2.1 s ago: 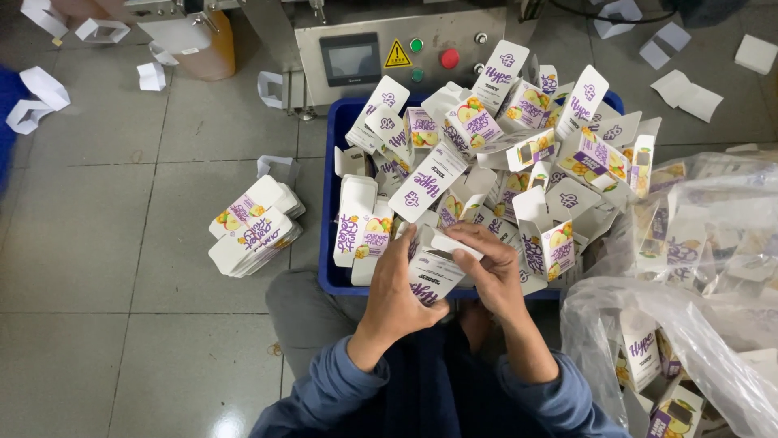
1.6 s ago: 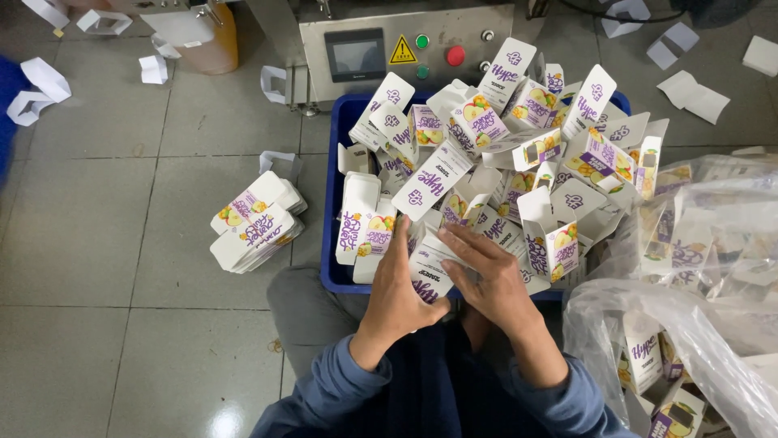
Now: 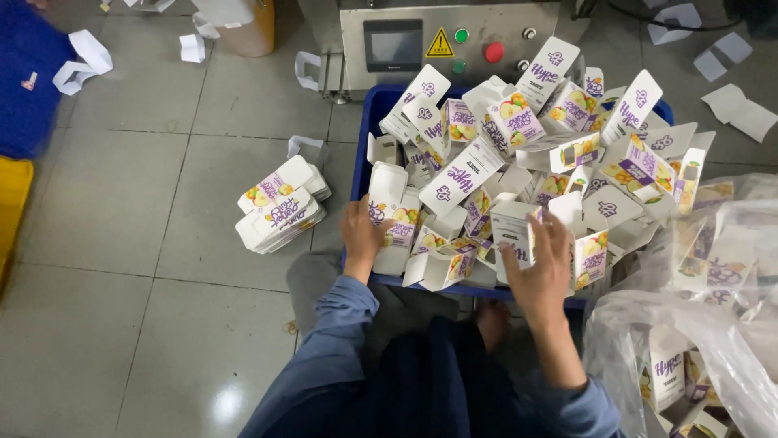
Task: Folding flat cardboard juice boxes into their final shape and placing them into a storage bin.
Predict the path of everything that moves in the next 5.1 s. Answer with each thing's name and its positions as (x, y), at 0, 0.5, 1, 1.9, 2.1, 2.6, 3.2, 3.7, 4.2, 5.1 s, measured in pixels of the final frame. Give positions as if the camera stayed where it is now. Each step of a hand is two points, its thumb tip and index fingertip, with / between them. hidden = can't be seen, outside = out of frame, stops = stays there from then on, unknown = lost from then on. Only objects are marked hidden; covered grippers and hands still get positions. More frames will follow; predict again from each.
white Hype juice carton: (514, 237) (468, 234) (461, 236) hidden hidden hidden hidden hidden hidden (460, 228)
white Hype juice carton: (391, 213) (392, 211) (378, 214) (472, 242) (478, 238) (478, 238) (483, 244) (487, 269) (488, 301) (481, 269)
left hand: (394, 225)/(368, 197) (392, 225)/(368, 203) (382, 217)/(370, 212) (464, 243)/(447, 230) (470, 244)/(456, 243) (475, 261)/(457, 236) (475, 265)/(469, 207) (484, 277)/(449, 204) (487, 293)/(473, 263) (471, 296)/(458, 225)
right hand: (505, 240)/(527, 214) (461, 267)/(466, 246) (462, 269)/(464, 247) (491, 260)/(498, 238) (473, 263)/(490, 234) (494, 262)/(507, 228) (481, 268)/(495, 223) (504, 264)/(526, 212) (508, 272)/(502, 272) (490, 252)/(494, 238)

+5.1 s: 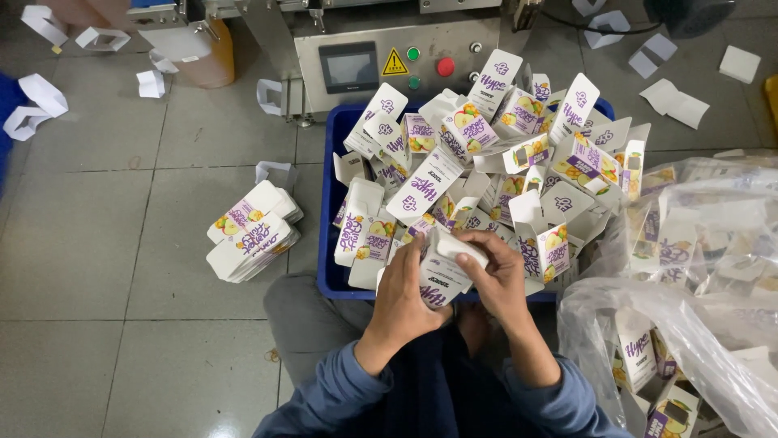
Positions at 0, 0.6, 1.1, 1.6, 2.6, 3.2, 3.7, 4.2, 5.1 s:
white Hype juice carton: (442, 270) (441, 270) (433, 264) (433, 294) (475, 222) (484, 222) stops
white Hype juice carton: (363, 225) (363, 225) (363, 225) (363, 225) (363, 225) (364, 225) (338, 228) (369, 229) (436, 216)
left hand: (444, 299)/(422, 232) (446, 303)/(423, 228) (442, 300)/(409, 220) (444, 318)/(416, 256) (359, 236)/(354, 231) (360, 230)/(345, 220) (344, 233)/(333, 219) (405, 276)/(390, 217) (363, 229)/(357, 222)
right hand: (456, 254)/(459, 240) (454, 248)/(443, 233) (439, 262)/(444, 239) (442, 283)/(441, 277) (450, 264)/(457, 241) (445, 269)/(448, 248) (390, 270)/(396, 240) (368, 304)/(390, 221) (488, 223)/(432, 216)

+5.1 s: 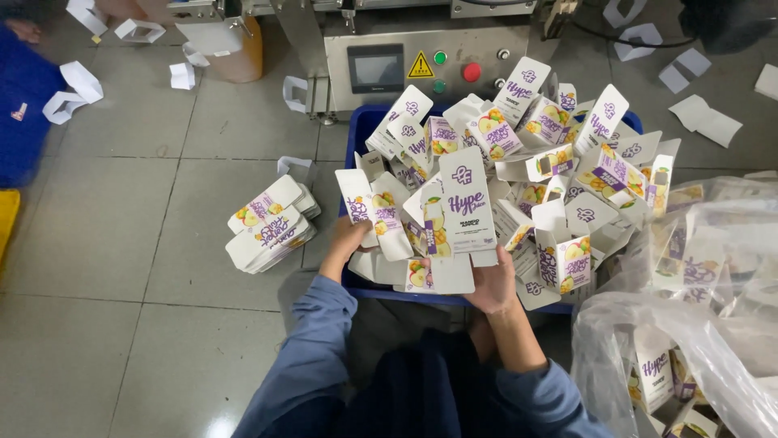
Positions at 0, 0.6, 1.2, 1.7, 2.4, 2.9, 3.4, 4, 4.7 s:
white Hype juice carton: (457, 217) (422, 241) (438, 240) (474, 230) (460, 278) (449, 283) (446, 280) (449, 265) (447, 266)
white Hype juice carton: (372, 214) (384, 196) stops
left hand: (378, 228)/(373, 221) (396, 273)/(418, 239) (421, 217)/(432, 218) (430, 246)/(422, 246) (463, 282)/(452, 244) (450, 277)/(446, 255) (449, 271)/(420, 223) (459, 290)/(423, 215) (458, 296)/(418, 213)
right hand: (507, 229)/(450, 218) (479, 249)/(409, 274) (463, 263)/(478, 223) (461, 257)/(497, 224) (483, 259)/(478, 247) (470, 261)/(481, 262) (469, 258)/(473, 242) (473, 242)/(468, 237) (469, 242)/(451, 225)

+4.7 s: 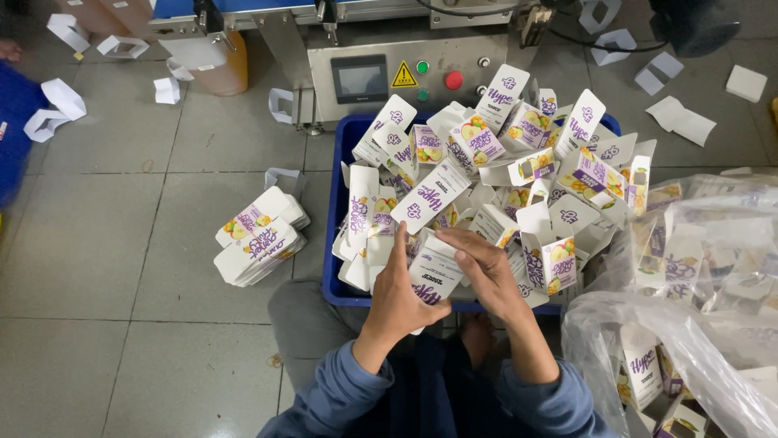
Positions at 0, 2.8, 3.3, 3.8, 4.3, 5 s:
white Hype juice carton: (435, 273) (484, 206) stops
left hand: (447, 302)/(404, 221) outside/(430, 437) (363, 247)/(353, 222) (354, 232)/(355, 226) (363, 228)/(363, 222) (390, 224)/(360, 193)
right hand: (456, 248)/(437, 231) (349, 235)/(395, 204) (355, 233)/(397, 210) (346, 240)/(374, 211) (356, 245)/(367, 222) (379, 247)/(373, 222)

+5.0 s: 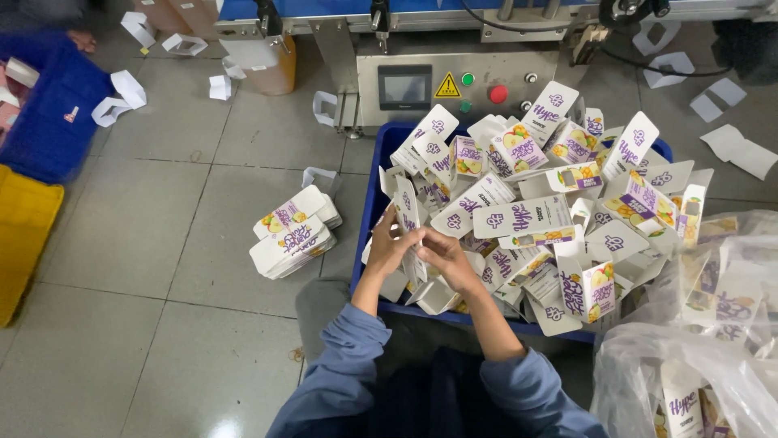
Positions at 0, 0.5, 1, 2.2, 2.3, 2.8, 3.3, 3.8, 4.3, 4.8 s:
white Hype juice carton: (410, 219) (443, 219) (434, 235) (483, 269) (487, 278) (493, 282) (486, 311) (485, 274) stops
stack of flat juice cartons: hidden (359, 239) (402, 239) stops
left hand: (429, 229)/(400, 197) (333, 237)/(353, 195) (428, 217)/(426, 213) (484, 312)/(501, 257) (472, 314)/(500, 259) (496, 294)/(472, 225) (491, 296)/(480, 273) (503, 306)/(452, 232) (485, 312)/(470, 235) (484, 311)/(465, 232)
right hand: (415, 251)/(411, 226) (455, 221)/(444, 223) (477, 262)/(481, 225) (534, 277)/(561, 233) (534, 272)/(553, 228) (508, 276)/(528, 231) (506, 293)/(524, 275) (499, 270)/(506, 261) (495, 256)/(494, 239) (498, 253)/(487, 237)

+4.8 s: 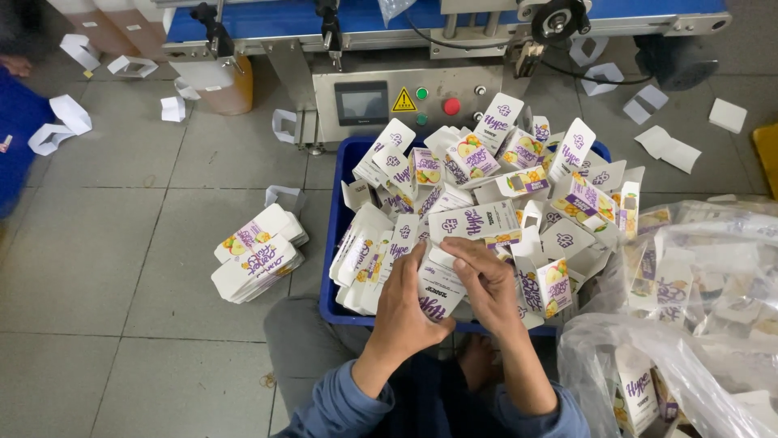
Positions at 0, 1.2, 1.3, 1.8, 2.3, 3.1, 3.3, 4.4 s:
white Hype juice carton: (440, 283) (445, 292) (445, 292) (437, 289) (424, 289) (556, 244) (564, 243) (567, 251)
white Hype juice carton: hidden hidden hidden hidden hidden (365, 234) (366, 234) (388, 277)
left hand: (447, 315)/(423, 240) (442, 323)/(432, 246) (443, 324)/(430, 246) (448, 318)/(417, 246) (437, 320)/(400, 241) (360, 254)/(349, 240) (362, 258)/(351, 243) (386, 312)/(409, 251)
right hand: (455, 258)/(444, 243) (446, 258)/(440, 252) (448, 261)/(439, 253) (431, 274)/(427, 248) (431, 273)/(438, 261) (560, 246)/(625, 226) (528, 266)/(580, 243) (419, 286)/(404, 273)

